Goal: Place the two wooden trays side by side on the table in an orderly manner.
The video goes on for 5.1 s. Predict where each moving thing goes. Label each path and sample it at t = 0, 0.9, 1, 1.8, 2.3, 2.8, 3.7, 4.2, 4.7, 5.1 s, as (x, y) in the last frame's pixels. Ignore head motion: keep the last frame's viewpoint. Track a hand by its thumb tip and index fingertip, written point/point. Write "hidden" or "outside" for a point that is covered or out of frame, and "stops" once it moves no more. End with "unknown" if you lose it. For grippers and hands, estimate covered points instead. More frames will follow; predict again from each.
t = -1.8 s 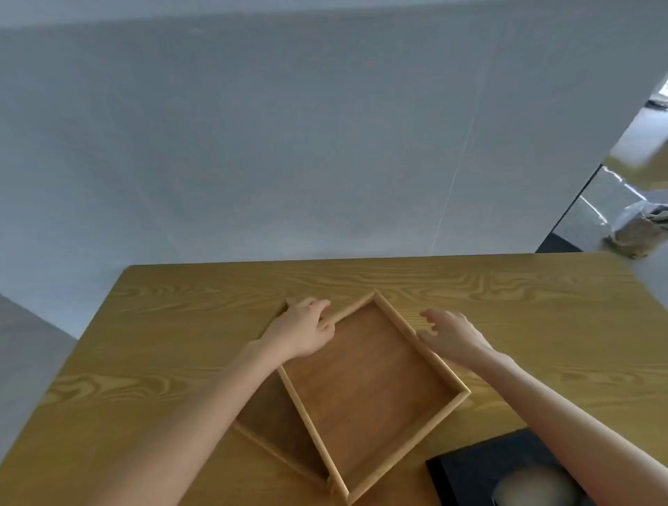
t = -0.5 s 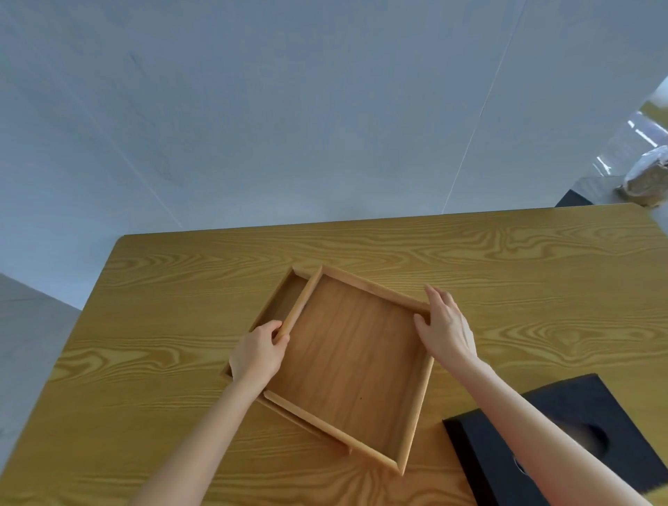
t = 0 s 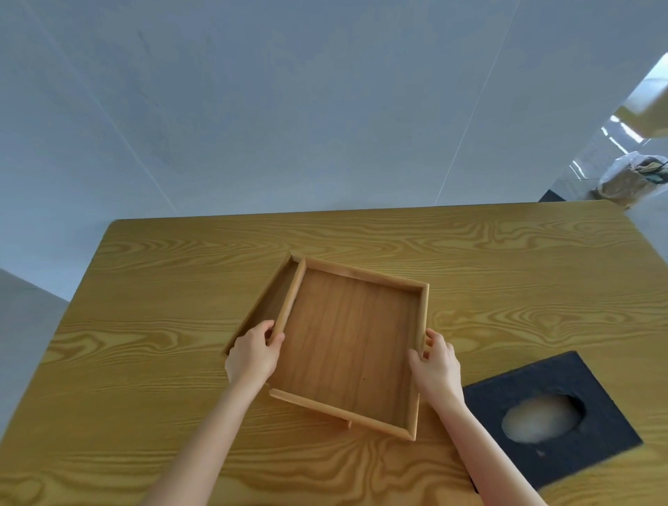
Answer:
square wooden tray: (348, 344) (267, 313) (246, 304) (185, 267) (194, 264) stops
square wooden tray: (277, 318) (277, 318) (277, 318) (277, 318) (277, 318) (277, 318) (306, 327) (314, 318) (335, 274) (334, 272)
left hand: (280, 327)/(269, 313) (187, 302)/(181, 291) (168, 294)/(164, 283) (119, 262)/(117, 256) (133, 262)/(131, 259) (160, 273)/(140, 254) (224, 312)/(232, 290) stops
right hand: (411, 348)/(427, 326) (330, 314)/(343, 289) (312, 306)/(324, 283) (242, 261)/(250, 254) (246, 251)/(256, 244) (234, 264)/(237, 230) (237, 371)/(254, 317) (248, 359)/(263, 307) (271, 309)/(289, 267) (279, 308)/(292, 278)

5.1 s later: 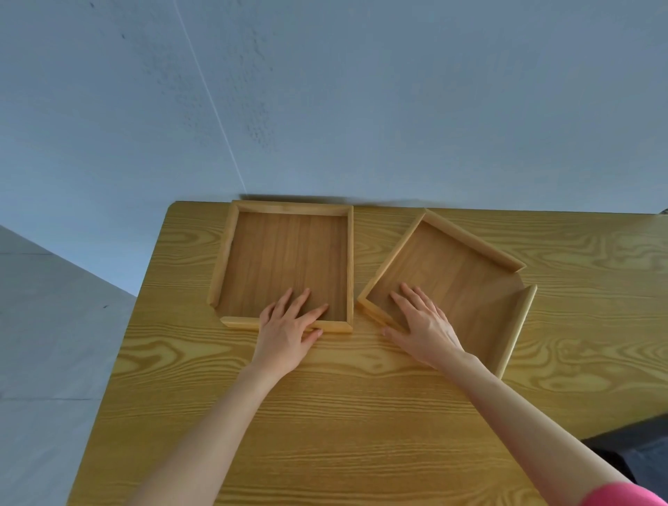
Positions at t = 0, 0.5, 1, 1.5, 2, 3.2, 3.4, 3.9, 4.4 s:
square wooden tray: (285, 266) (285, 266) (286, 266) (285, 266) (287, 266) (350, 280) (359, 270) (361, 257) (368, 258)
square wooden tray: (451, 290) (447, 289) (437, 270) (436, 271) (427, 266) (490, 290) (495, 275) (495, 259) (496, 261)
left hand: (321, 328)/(325, 299) (321, 327)/(325, 299) (320, 326)/(324, 301) (319, 327)/(326, 301) (325, 327)/(330, 303) (395, 346)/(400, 327) (406, 330)/(409, 312) (410, 317)/(412, 296) (403, 315)/(404, 305)
right hand: (385, 327)/(394, 290) (406, 334)/(420, 332) (371, 277)/(380, 276) (401, 350)/(394, 306) (374, 325)/(369, 294) (444, 351)/(434, 323) (452, 333)/(441, 305) (452, 315)/(442, 289) (482, 327)/(474, 287)

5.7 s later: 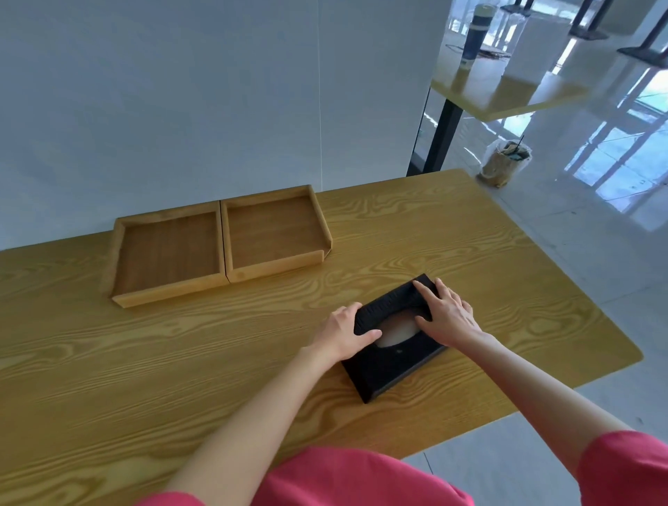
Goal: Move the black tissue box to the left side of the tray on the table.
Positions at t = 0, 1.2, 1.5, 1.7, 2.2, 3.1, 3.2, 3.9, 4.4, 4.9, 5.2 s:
black tissue box: (397, 334) (201, 351) (151, 369) (129, 384) (116, 387) (96, 367) (82, 354) (14, 271) (18, 257) (26, 253) (22, 252)
left hand: (378, 329)/(358, 302) (146, 351)/(146, 311) (87, 371)/(88, 330) (62, 387)/(65, 346) (35, 395)/outside outside/(1, 373) outside outside outside outside outside
right hand: (416, 315)/(416, 278) (214, 326)/(222, 290) (159, 346)/(171, 310) (131, 359)/(147, 320) (122, 366)/(158, 323) (109, 346)/(131, 342) (97, 336)/(119, 333) (30, 253)/(73, 254) (39, 244)/(66, 248) (42, 239)/(69, 243) (46, 238)/(69, 241)

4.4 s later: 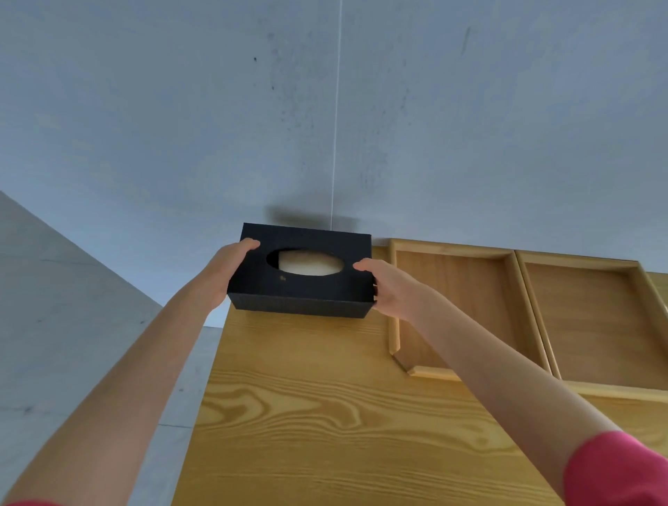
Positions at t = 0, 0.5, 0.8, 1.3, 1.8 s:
black tissue box: (304, 267) (301, 256) stops
left hand: (262, 242)/(261, 248) (259, 233)/(249, 235) (261, 235)/(257, 239) (259, 229)/(249, 230) (268, 250)/(248, 235)
right hand: (347, 271)/(353, 271) (339, 257)/(346, 260) (343, 258)/(348, 258) (338, 259)/(347, 257) (350, 260)/(364, 251)

